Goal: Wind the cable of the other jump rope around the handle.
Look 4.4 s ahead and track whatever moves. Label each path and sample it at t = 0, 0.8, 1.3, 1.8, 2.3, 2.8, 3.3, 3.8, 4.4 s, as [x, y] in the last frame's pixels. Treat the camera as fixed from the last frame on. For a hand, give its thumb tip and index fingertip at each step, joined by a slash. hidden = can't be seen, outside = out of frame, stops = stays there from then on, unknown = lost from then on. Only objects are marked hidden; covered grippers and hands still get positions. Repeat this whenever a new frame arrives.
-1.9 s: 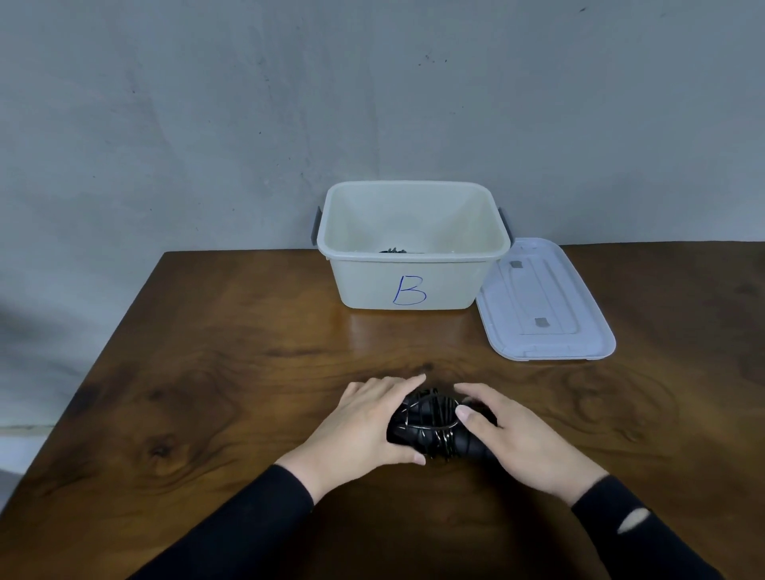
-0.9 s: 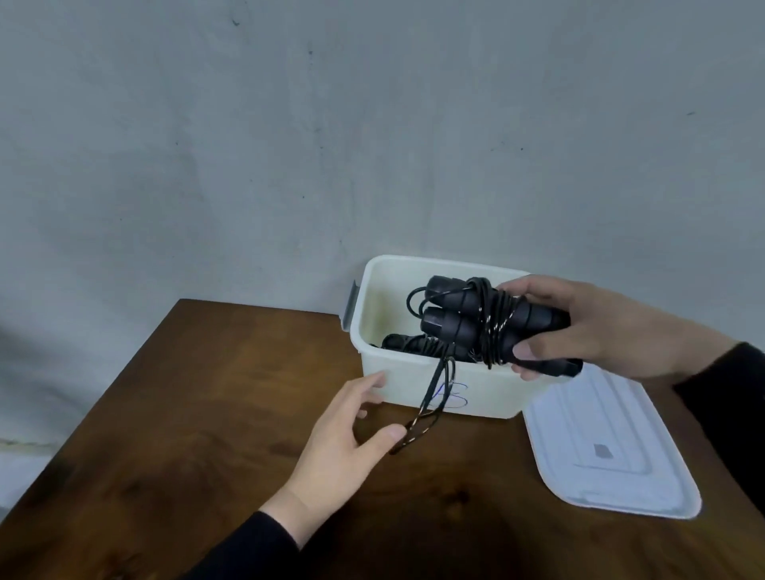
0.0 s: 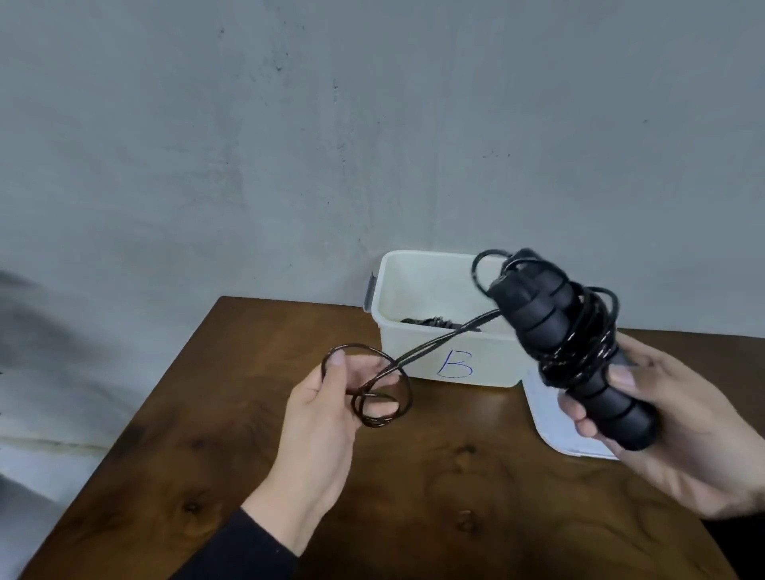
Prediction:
black jump rope: [571, 344] [614, 428] outside [540, 560] [501, 540] [455, 554] [444, 543] [455, 521] [464, 533]
left hand: [339, 354]/[379, 360] outside/[453, 571] [470, 497]/[434, 515] [389, 489]/[372, 541] [441, 540]/[466, 564] [432, 545]/[438, 534] [434, 518]/[437, 516] [441, 509]/[449, 513] [452, 528]/[458, 469]
right hand: [606, 399]/[554, 358] [644, 495]/[603, 443] outside outside outside/[520, 510] outside/[454, 522] [451, 523]/[446, 499] [452, 521]/[453, 500] [462, 523]/[459, 496]

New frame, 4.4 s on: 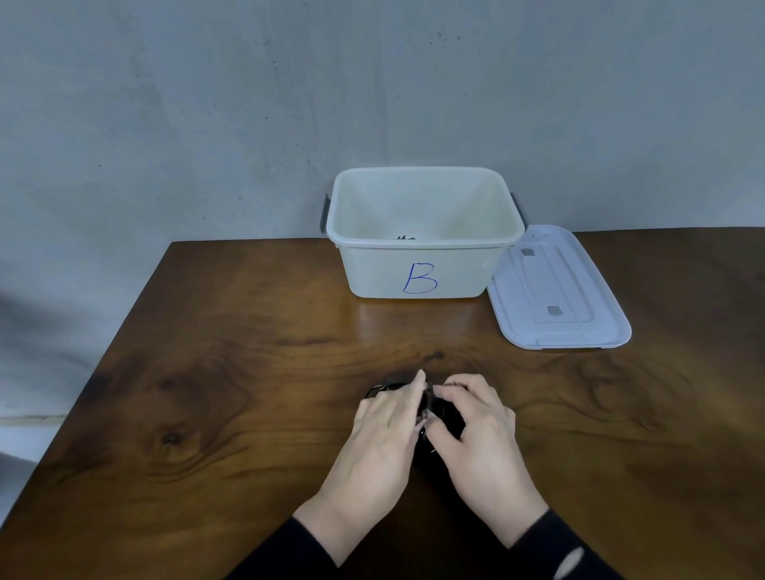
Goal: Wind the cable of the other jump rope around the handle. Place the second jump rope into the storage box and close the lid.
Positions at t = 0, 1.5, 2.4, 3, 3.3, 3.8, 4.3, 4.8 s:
black jump rope: [432, 421] [433, 425] [434, 425] [437, 426] [436, 431] [446, 334] [404, 202] [399, 213]
left hand: [420, 419]/[422, 368] [417, 405]/[432, 396] [421, 411]/[429, 395] [440, 441]/[437, 393] [446, 481]/[434, 377] [325, 334]/[330, 316] [374, 285]/[336, 239] [368, 285]/[336, 244]
right hand: [429, 413]/[426, 392] [439, 419]/[432, 402] [435, 409]/[428, 401] [456, 414]/[461, 434] [436, 419]/[443, 395] [463, 347]/[447, 313] [424, 212]/[402, 180] [449, 170]/[451, 156]

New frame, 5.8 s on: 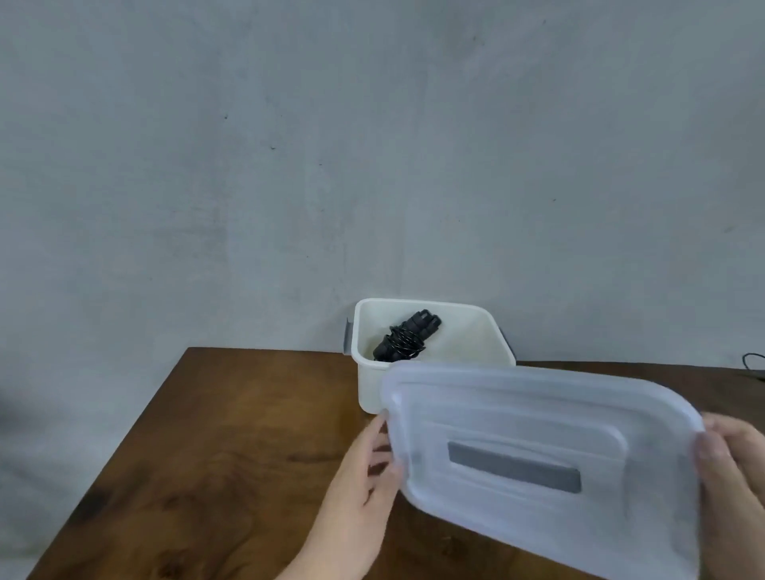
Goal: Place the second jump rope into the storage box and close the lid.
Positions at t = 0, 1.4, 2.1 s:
translucent box lid with grey handle: [538, 466] [428, 342] [428, 341]
left hand: [400, 454]/[389, 407] [359, 326]/[337, 326] [370, 326]/[350, 311]
right hand: [705, 417]/[662, 434] [499, 341]/[500, 327] [500, 336]/[492, 324]

